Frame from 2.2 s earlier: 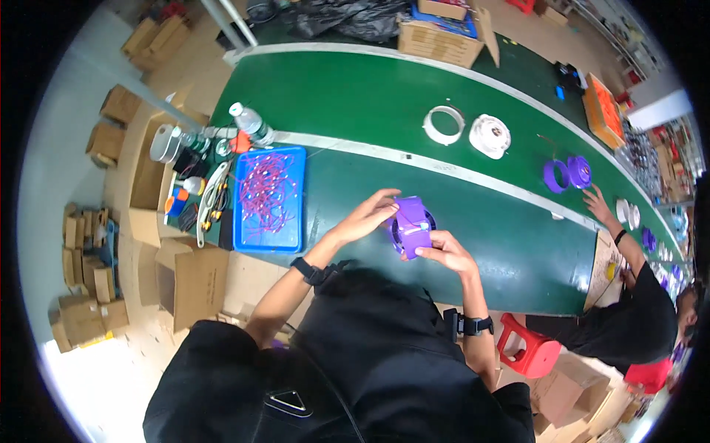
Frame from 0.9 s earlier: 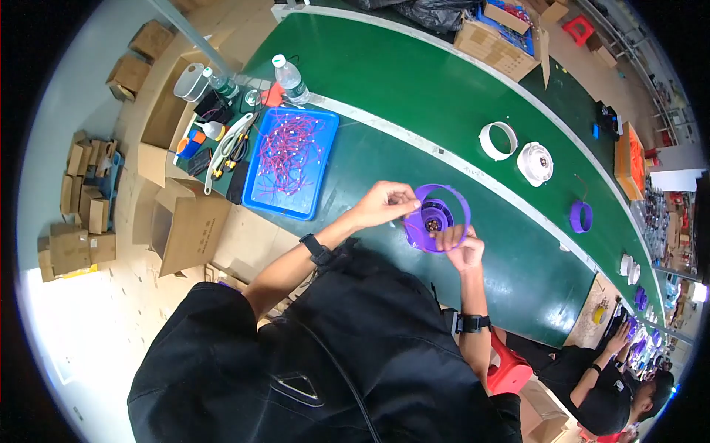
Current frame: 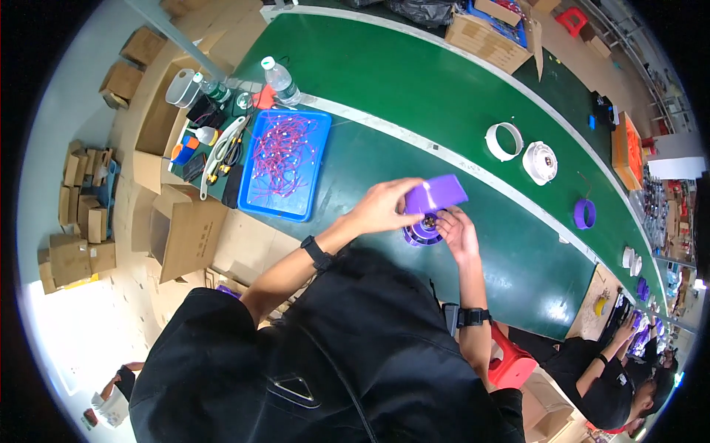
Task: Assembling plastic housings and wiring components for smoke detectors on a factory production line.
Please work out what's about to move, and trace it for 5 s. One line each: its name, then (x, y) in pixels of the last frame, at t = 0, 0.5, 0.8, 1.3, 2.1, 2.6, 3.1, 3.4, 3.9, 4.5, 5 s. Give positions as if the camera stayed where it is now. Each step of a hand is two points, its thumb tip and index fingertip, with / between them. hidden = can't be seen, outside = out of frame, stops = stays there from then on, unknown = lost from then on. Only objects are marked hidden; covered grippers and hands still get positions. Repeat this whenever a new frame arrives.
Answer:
purple plastic ring with wire: (435, 195) (378, 109) (366, 87) (443, 123) stops
purple plastic housing base: (423, 228) (423, 228) (424, 207) (422, 122) (493, 147) stops
white plastic ring with wire: hidden hidden hidden hidden hidden hidden (215, 354) (215, 354) (215, 354) (220, 359) (204, 334)
white plastic housing base: hidden hidden hidden hidden hidden hidden (219, 350) (219, 350) (219, 350) (222, 354) (210, 322)
left hand: (415, 215)/(420, 182) (364, 118)/(368, 125) (358, 101)/(357, 107) (352, 158)/(359, 155) (335, 188)/(336, 183) (270, 203)/(252, 199) (271, 314)/(273, 312) (289, 348)/(293, 345) (249, 341)/(251, 340) (230, 350)/(232, 354) (215, 329)/(219, 328)
right hand: (457, 210)/(446, 205) (445, 235)/(445, 224) (441, 229)/(443, 218) (455, 143)/(453, 143) (455, 226)/(451, 240) (394, 208)/(402, 218) (378, 213)/(392, 207) (295, 234)/(304, 232) (205, 224)/(215, 225) (212, 201)/(220, 198) (207, 233)/(209, 238)

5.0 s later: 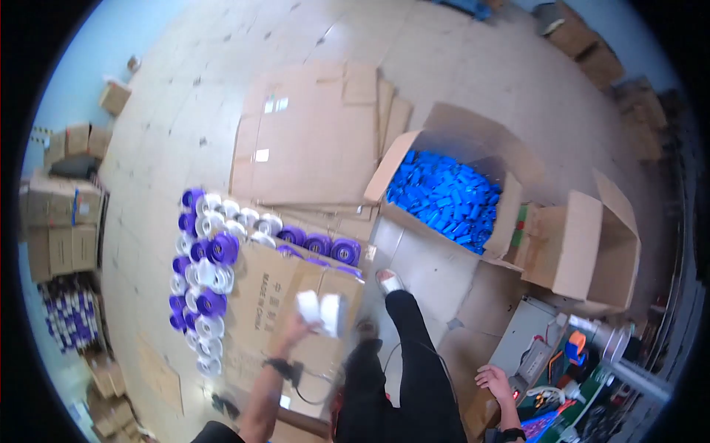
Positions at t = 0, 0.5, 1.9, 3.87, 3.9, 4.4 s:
white plastic ring with wire: (308, 308) (470, 439) outside outside outside outside
white plastic housing base: (332, 316) outside outside outside stops
left hand: (320, 323)/(318, 315) outside/(449, 437) outside (505, 398)/(512, 377) (505, 397)/(512, 376) outside
right hand: (486, 374)/(479, 372) outside/(465, 441) outside outside outside outside

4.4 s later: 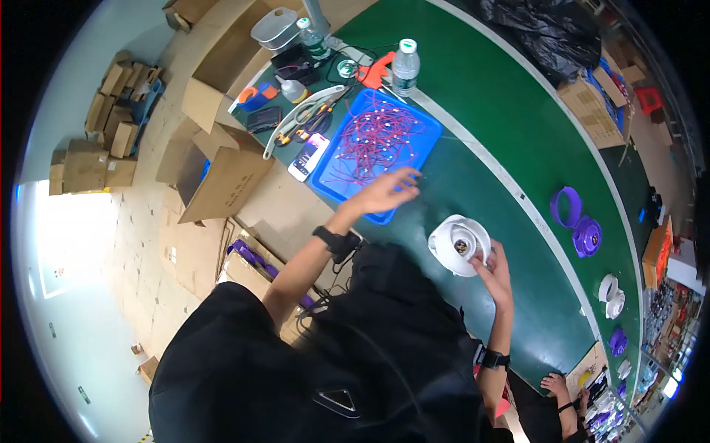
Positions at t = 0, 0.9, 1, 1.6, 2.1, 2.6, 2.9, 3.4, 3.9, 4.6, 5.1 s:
white plastic ring with wire: (463, 247) (448, 254) (453, 256) (470, 215) (475, 215) (469, 170) (492, 130) (485, 127) stops
white plastic housing base: (456, 243) (456, 243) (456, 243) (456, 243) (456, 243) (452, 242) (444, 246) (514, 204) (550, 197) stops
left hand: (414, 193)/(418, 177) (459, 246)/(467, 227) (465, 242)/(466, 231) (470, 226)/(470, 182) (464, 241)/(479, 184) (479, 168)/(460, 139) (493, 152)/(500, 112) (492, 155)/(495, 130) (416, 220)/(423, 216) (289, 257)/(291, 259) (342, 342)/(341, 337)
right hand: (476, 262)/(484, 242) (478, 252)/(477, 241) (482, 252)/(481, 242) (495, 237)/(494, 227) (483, 244)/(481, 240) (474, 254)/(479, 243) (467, 256)/(473, 244) (527, 215)/(529, 213) (520, 228)/(519, 226) (444, 214)/(443, 222) (322, 248)/(324, 250)

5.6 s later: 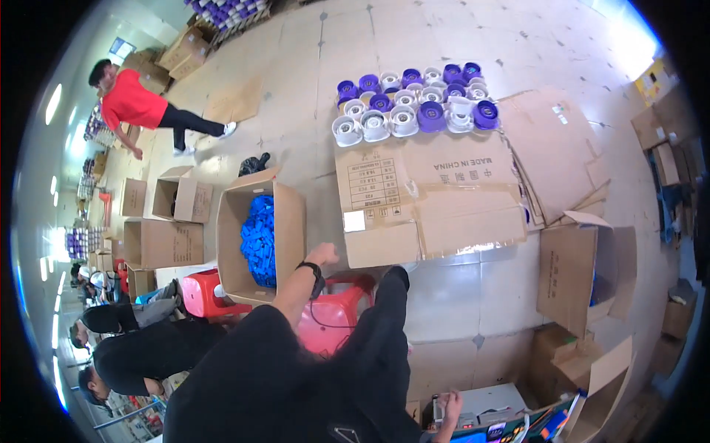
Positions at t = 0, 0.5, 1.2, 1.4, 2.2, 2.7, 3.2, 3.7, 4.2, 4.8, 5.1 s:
white plastic ring with wire: (346, 128) (341, 133) (343, 192) (388, 234) outside outside outside outside outside outside outside
white plastic housing base: (348, 134) (345, 139) (356, 201) (395, 254) outside outside outside outside outside outside outside
left hand: (333, 259)/(333, 258) (341, 145)/(341, 135) (353, 209)/(346, 204) (381, 251)/(381, 240) outside outside outside outside outside outside outside
right hand: (450, 391)/(447, 388) (436, 408)/(432, 409) (416, 407)/(414, 405) (397, 416)/(397, 413) (328, 436)/(333, 431) outside outside outside outside outside outside/(359, 441)

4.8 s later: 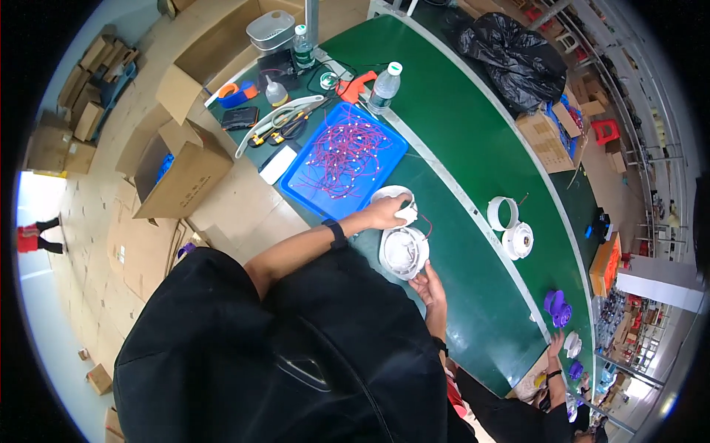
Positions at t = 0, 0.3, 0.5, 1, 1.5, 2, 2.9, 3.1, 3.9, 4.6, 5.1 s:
white plastic ring with wire: (394, 206) (416, 198) (410, 213) (430, 208) (432, 186) (419, 244) (463, 270) (476, 266) (448, 246) (465, 256) (465, 256)
white plastic housing base: (404, 253) (404, 254) (414, 256) (415, 254) (413, 248) (434, 261) stops
left hand: (405, 221)/(409, 197) (422, 220)/(428, 197) (419, 230)/(426, 210) (429, 232)/(438, 213) (436, 212)/(439, 187) (409, 248)/(418, 243) (417, 279)/(432, 279) (435, 278)/(470, 229) (440, 203)/(454, 218) (449, 281)/(479, 237) (447, 281)/(477, 260)
right hand: (426, 261)/(418, 263) (428, 264)/(413, 263) (428, 264)/(415, 262) (439, 253)/(439, 250) (430, 249)/(436, 239) (454, 237)/(439, 236) (492, 277)/(456, 232) (490, 290)/(484, 230) (428, 255)/(485, 228) (486, 267)/(493, 240) (486, 272)/(489, 239)

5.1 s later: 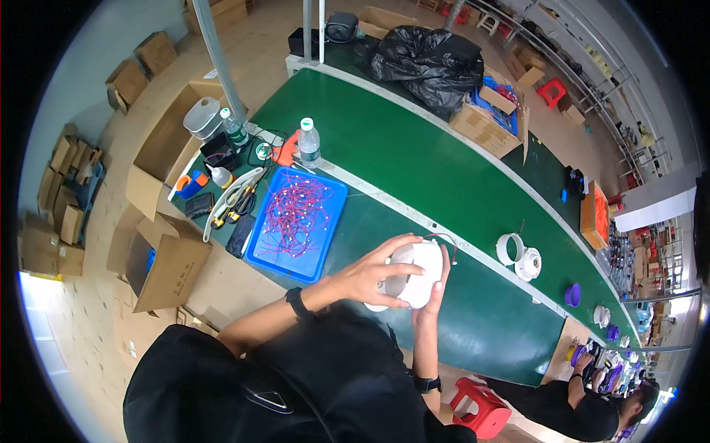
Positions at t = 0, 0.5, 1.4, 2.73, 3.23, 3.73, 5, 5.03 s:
white plastic ring with wire: (412, 274) (404, 270) (396, 290) (380, 161) (392, 165) (392, 165) hidden hidden
white plastic housing base: (379, 297) (379, 297) (379, 297) (431, 243) (451, 184) (451, 184) hidden hidden
left hand: (405, 303)/(424, 273) (401, 279)/(411, 237) (372, 277)/(382, 255) (364, 175)/(350, 166) (368, 226)/(373, 221) (372, 257)/(373, 256) (303, 409)/(310, 407) (302, 411)/(309, 408)
right hand: (440, 282)/(442, 248) (407, 285)/(443, 250) (430, 279)/(393, 270) (430, 262)/(428, 261) (437, 233)/(432, 229) (422, 291)/(416, 289) (270, 302)/(274, 304) (273, 301)/(277, 303)

